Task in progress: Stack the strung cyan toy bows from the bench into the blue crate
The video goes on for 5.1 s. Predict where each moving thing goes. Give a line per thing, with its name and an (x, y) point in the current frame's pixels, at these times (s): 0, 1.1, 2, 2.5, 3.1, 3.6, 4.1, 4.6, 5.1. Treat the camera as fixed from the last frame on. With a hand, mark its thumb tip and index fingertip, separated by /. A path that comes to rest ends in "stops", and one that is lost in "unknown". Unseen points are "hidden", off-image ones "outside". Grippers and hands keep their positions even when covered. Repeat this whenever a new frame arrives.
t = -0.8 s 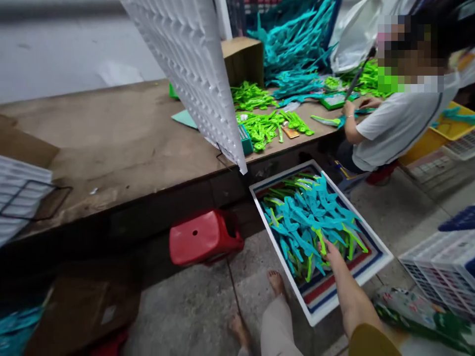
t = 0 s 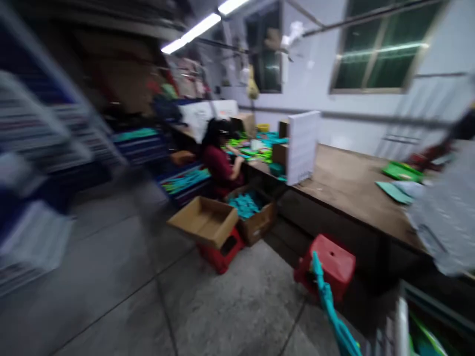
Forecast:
cyan toy bow with green limbs: hidden outside (56, 163) (101, 145) (126, 126) (151, 124) (164, 121) (167, 119) (171, 119)
small green plastic cap: hidden hidden hidden hidden hidden hidden hidden (191, 124) (171, 115)

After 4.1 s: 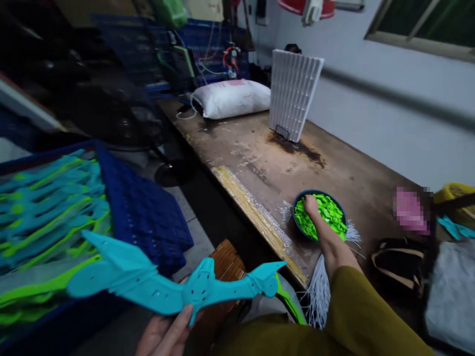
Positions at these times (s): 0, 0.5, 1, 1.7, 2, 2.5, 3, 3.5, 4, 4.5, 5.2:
cyan toy bow with green limbs: (200, 287) (221, 262) (241, 254) (242, 253) (237, 254) (233, 260) (240, 257) (245, 259) stops
small green plastic cap: hidden (286, 200) (249, 250) (261, 250) (258, 254) (240, 265) (247, 260) (248, 263) hidden hidden hidden
left hand: (192, 297)/(192, 279) (213, 272)/(218, 260) (236, 259)/(233, 244) (237, 262)/(232, 246) (235, 265)/(230, 249) (234, 268)/(231, 251) (245, 269)/(236, 251) (249, 264)/(242, 255) (241, 250)/(236, 245) (235, 253)/(235, 242) (237, 251)/(241, 244)
right hand: (304, 199)/(303, 198) (290, 199)/(290, 196) (251, 248)/(250, 248) (264, 251)/(253, 251) (255, 253)/(258, 246) (241, 260)/(239, 258) (241, 265)/(237, 239) (242, 265)/(245, 248) (290, 224)/(289, 225) (311, 209)/(310, 207) (250, 260)/(247, 262)

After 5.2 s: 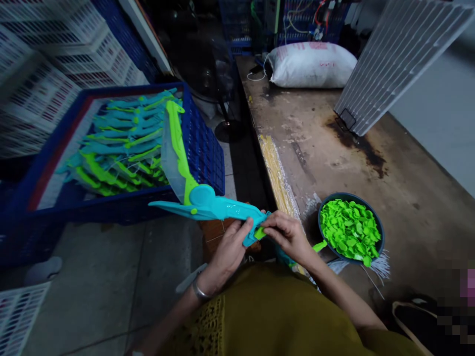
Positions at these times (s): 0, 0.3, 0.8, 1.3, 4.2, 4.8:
cyan toy bow with green limbs: (256, 226) (253, 227) (252, 226) (255, 232) (205, 250) (220, 262)
white bowstring: hidden hidden hidden hidden (351, 294) (241, 278)
left hand: (254, 216)/(259, 212) (249, 218)/(258, 214) (258, 232)/(259, 219) (259, 244)/(257, 227) (233, 248)/(237, 236) (247, 272)/(248, 261)
right hand: (262, 230)/(259, 230) (261, 229)/(262, 232) (259, 234)/(257, 236) (256, 238)/(256, 219) (352, 308)/(346, 305) (249, 276)/(247, 269)

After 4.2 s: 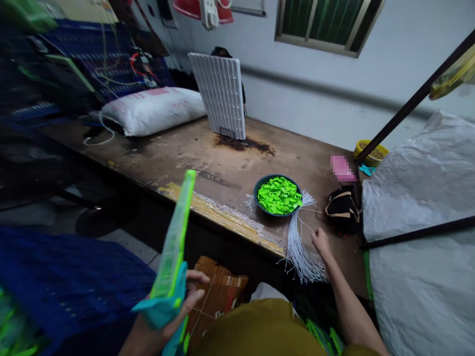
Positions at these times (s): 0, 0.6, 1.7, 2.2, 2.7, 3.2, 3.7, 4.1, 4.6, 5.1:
cyan toy bow with green limbs: (169, 321) (198, 313) outside outside outside outside outside outside outside outside
white bowstring: (307, 226) (229, 297) (167, 301) (140, 297) (200, 262) (218, 264) (213, 251) (218, 258) (215, 237) hidden
left hand: (199, 285)/(198, 278) (227, 287)/(224, 281) (193, 340)/(178, 338) (184, 346)/(174, 347) outside/(162, 340) (158, 346)/(177, 331) (159, 345)/(179, 333) (165, 345)/(183, 334) (164, 344)/(184, 335) (164, 338)/(184, 329)
right hand: (312, 232)/(310, 234) (230, 286)/(230, 288) (155, 302)/(174, 301) (131, 308)/(141, 300) (183, 243)/(194, 239) (201, 236)/(197, 232) (207, 230)/(205, 231) (213, 230)/(214, 236) (210, 230)/(213, 236) (203, 233)/(207, 227)

